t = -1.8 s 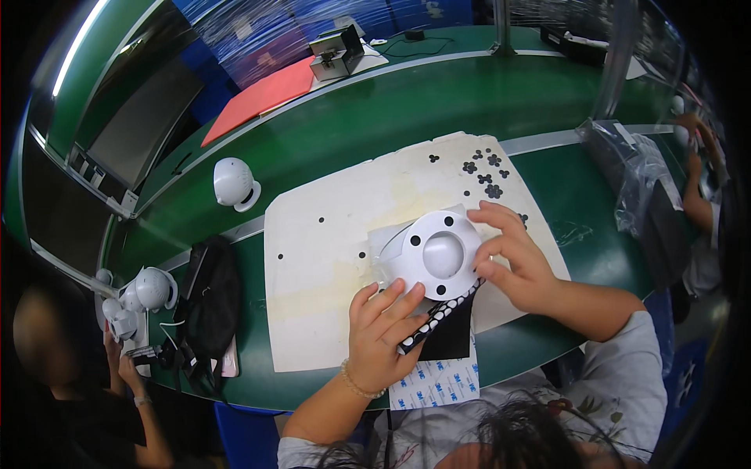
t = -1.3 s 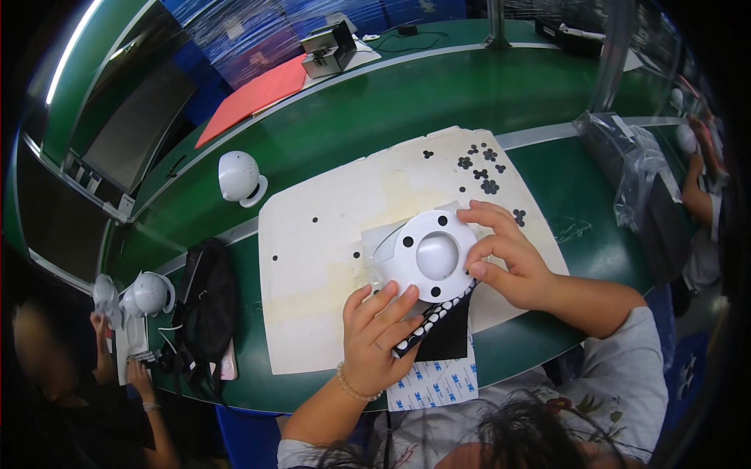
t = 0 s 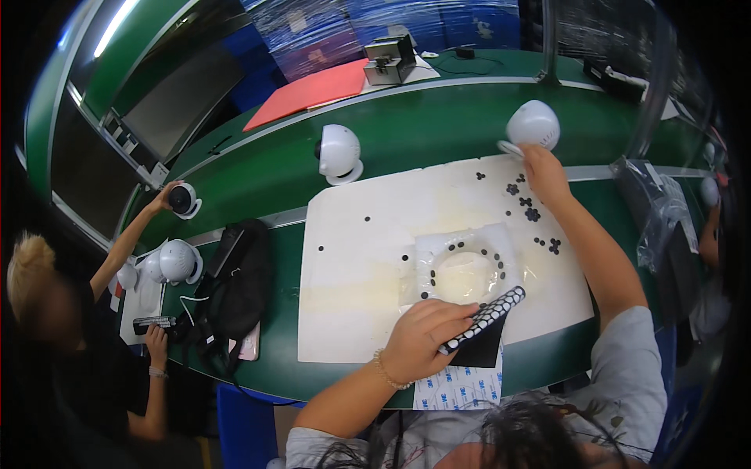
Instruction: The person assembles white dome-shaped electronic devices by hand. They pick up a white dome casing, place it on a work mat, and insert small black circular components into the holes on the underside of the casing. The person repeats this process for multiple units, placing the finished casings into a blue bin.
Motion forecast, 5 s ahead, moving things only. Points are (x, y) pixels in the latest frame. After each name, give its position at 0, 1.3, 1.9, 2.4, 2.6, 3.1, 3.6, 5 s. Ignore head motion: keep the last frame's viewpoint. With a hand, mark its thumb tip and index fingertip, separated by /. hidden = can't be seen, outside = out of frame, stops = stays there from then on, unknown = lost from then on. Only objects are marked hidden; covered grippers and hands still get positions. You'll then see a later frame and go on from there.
white dome device with ring base: (532, 128) (659, 148) stops
white dome device with ring base: (338, 154) (459, 218) (484, 259) stops
black sheet of adhesive pads: (482, 332) (479, 342) (482, 335) (472, 343) (463, 335) (471, 341) (476, 341) (486, 335)
left hand: (456, 340)/(469, 322) (464, 348)/(475, 324) (459, 334)/(457, 314) (452, 331)/(454, 319) (452, 331)/(452, 321) (460, 330)/(453, 325) (460, 328)/(458, 318) (461, 335)/(460, 325)
right hand: (526, 161)/(522, 152) (489, 178)/(480, 174) (503, 312)/(501, 278) (486, 338)/(477, 333) (486, 342)/(475, 340) (482, 335)/(477, 322) (498, 313)/(488, 305) (497, 248)/(498, 194)

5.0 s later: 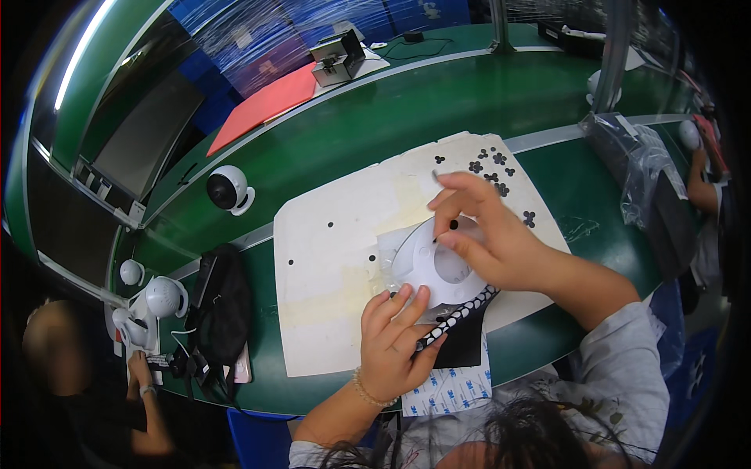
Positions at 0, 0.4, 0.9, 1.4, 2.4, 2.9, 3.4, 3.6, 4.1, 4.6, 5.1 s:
white dome device with ring base: (435, 260) (427, 266) (428, 264) (433, 261) (439, 258) (447, 255) (448, 254) (449, 252) (451, 251) (446, 254) (501, 96)
right hand: (450, 241)/(436, 184) (442, 253)/(418, 205) (445, 254)/(416, 217) (471, 279)/(469, 265) (477, 312)/(475, 281) (481, 326)/(481, 322) unknown

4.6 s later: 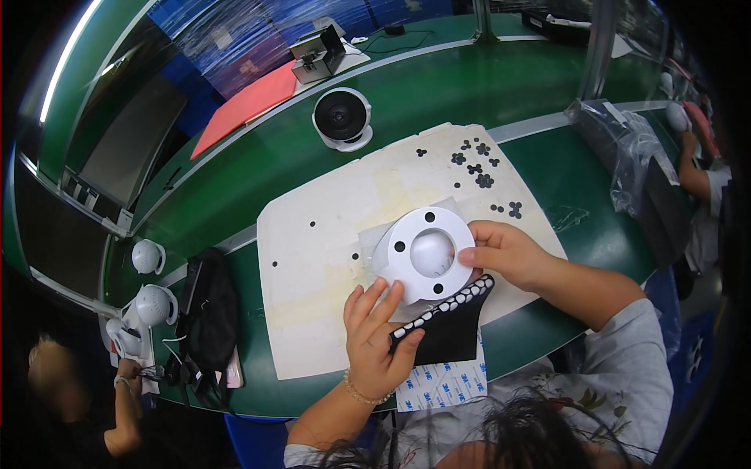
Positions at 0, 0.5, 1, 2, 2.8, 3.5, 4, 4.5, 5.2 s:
white dome device with ring base: (424, 253) (482, 86) (499, 99) (499, 99) (499, 99) (499, 99) (499, 99) hidden hidden
white dome device with ring base: hidden hidden hidden outside outside outside (249, 344) (256, 306) (256, 306)
black sheet of adhesive pads: (447, 326) (450, 332) (454, 335) (422, 290) (476, 235) (431, 282) (411, 298) (452, 264) (484, 217)
left hand: (421, 330)/(406, 325) (426, 327)/(415, 318) (437, 342)/(440, 310) (380, 317)/(323, 287) outside outside (276, 352)/(246, 304) (240, 448)/(230, 449) (323, 468)/outside
right hand: (465, 248)/(449, 247) (483, 120)/(484, 115) (393, 145)/(393, 128) (465, 240)/(452, 222) (486, 198)/(479, 176) (449, 244)/(442, 228) (436, 259)/(426, 243) (474, 227)/(466, 209) (497, 191)/(492, 170)

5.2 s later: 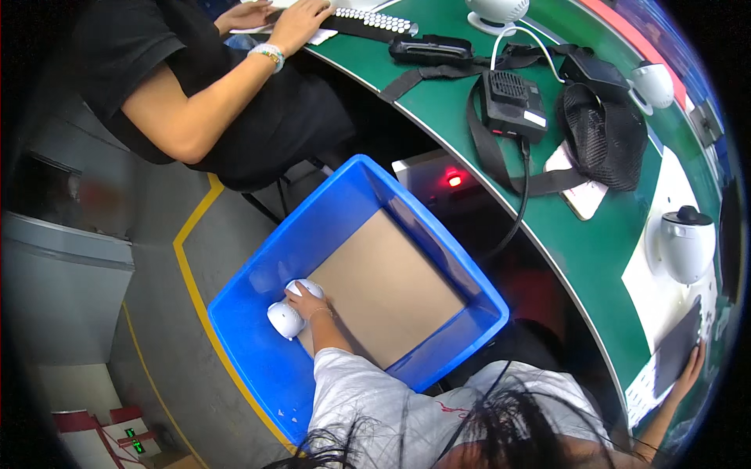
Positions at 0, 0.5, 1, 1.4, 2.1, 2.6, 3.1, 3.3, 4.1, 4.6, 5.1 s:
white dome device with ring base: (305, 293) (344, 310) (533, 328) (656, 244) (671, 200) stops
white dome device with ring base: (285, 319) (285, 319) hidden hidden (287, 316) (285, 316) (316, 330) (335, 332) (685, 314) (683, 283) (683, 283)
black sheet of adhesive pads: (678, 346) (666, 343) (662, 337) (663, 341) (660, 345) (661, 345) (657, 337) (658, 331) (663, 361) (660, 380) (673, 364)
left hand: (326, 297)/(296, 282) (359, 321)/(336, 296) (499, 375)/(544, 317) (641, 286)/(678, 224) (307, 315)/(282, 306) (298, 315)/(266, 310) (334, 327)/(310, 311) (348, 333)/(325, 312) (665, 350)/(703, 289) unknown
right hand: (698, 354)/(702, 341) (690, 351)/(694, 339) (684, 351)/(690, 339) (680, 355)/(688, 343) (683, 358)/(689, 345) (683, 360)/(688, 348) (677, 356)/(687, 340) (673, 357)/(689, 334) (672, 364)/(684, 347) (669, 382)/(680, 372) (711, 307)/(710, 292)

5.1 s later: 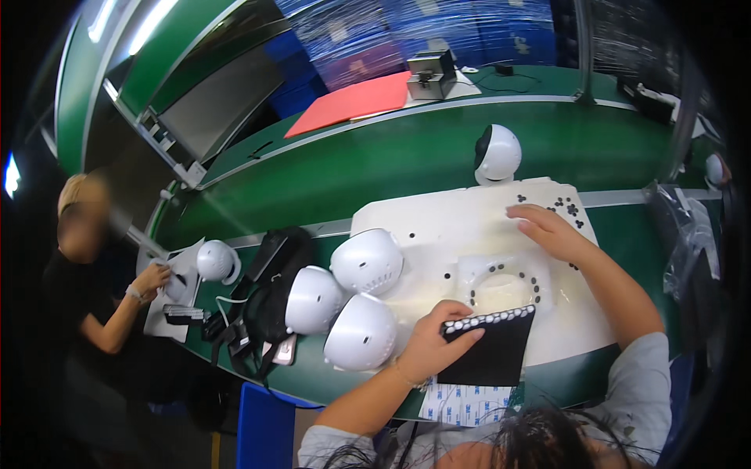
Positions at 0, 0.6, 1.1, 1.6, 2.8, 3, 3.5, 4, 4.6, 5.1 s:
white dome device with ring base: (498, 154) (520, 159) (518, 291) (524, 284) stops
black sheet of adhesive pads: (486, 346) (493, 355) (521, 371) (506, 353) (503, 354) (502, 355) (505, 355) (503, 348) (505, 348) (517, 346)
left hand: (479, 335)/(470, 315) (479, 344)/(480, 326) (496, 379)/(504, 360) (482, 346)/(467, 333) (484, 351)/(474, 353) (484, 351)/(473, 352) (485, 363)/(476, 355) (481, 359)/(469, 351) (480, 359)/(473, 345) (486, 354)/(493, 343)
right hand: (521, 226)/(512, 215) (522, 158)/(524, 150) (538, 266)/(530, 262) (556, 334)/(560, 292) (537, 343)/(539, 327) (536, 342)/(542, 330) (541, 340)/(542, 330) (576, 311)/(570, 301) (569, 323)/(572, 293) (567, 294)/(572, 256)

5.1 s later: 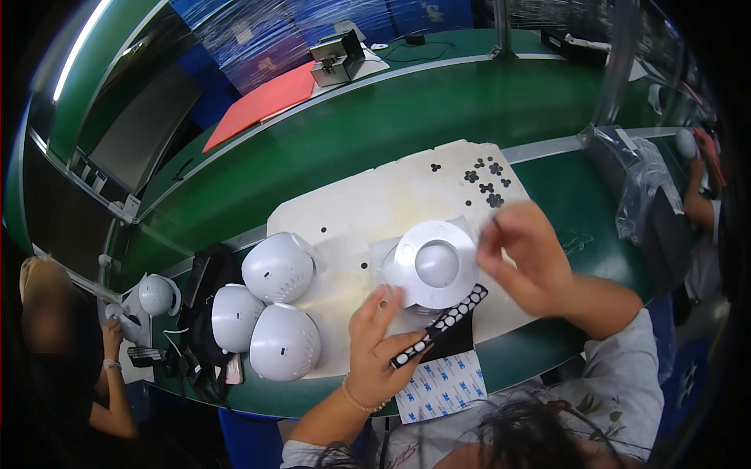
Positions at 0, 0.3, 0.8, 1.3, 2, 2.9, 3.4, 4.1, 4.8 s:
white dome device with ring base: (429, 265) (430, 270) (427, 263) (419, 272) (424, 270) (427, 269) (431, 269) (434, 270) (475, 137)
left hand: (416, 344)/(417, 333) (415, 354)/(421, 340) (417, 360)/(423, 342) (420, 358)/(427, 340) (418, 352)/(425, 336) (418, 349)/(425, 335) (417, 352)/(424, 337) (417, 352)/(421, 339) (424, 358)/(433, 342)
right hand: (487, 270)/(477, 229) (458, 235)/(437, 183) (463, 255)/(436, 227) (430, 264)/(419, 203) (460, 289)/(446, 269) (468, 313)/(457, 297) (470, 335)/(469, 327) (483, 291)/(479, 280) (499, 151)/(493, 144)

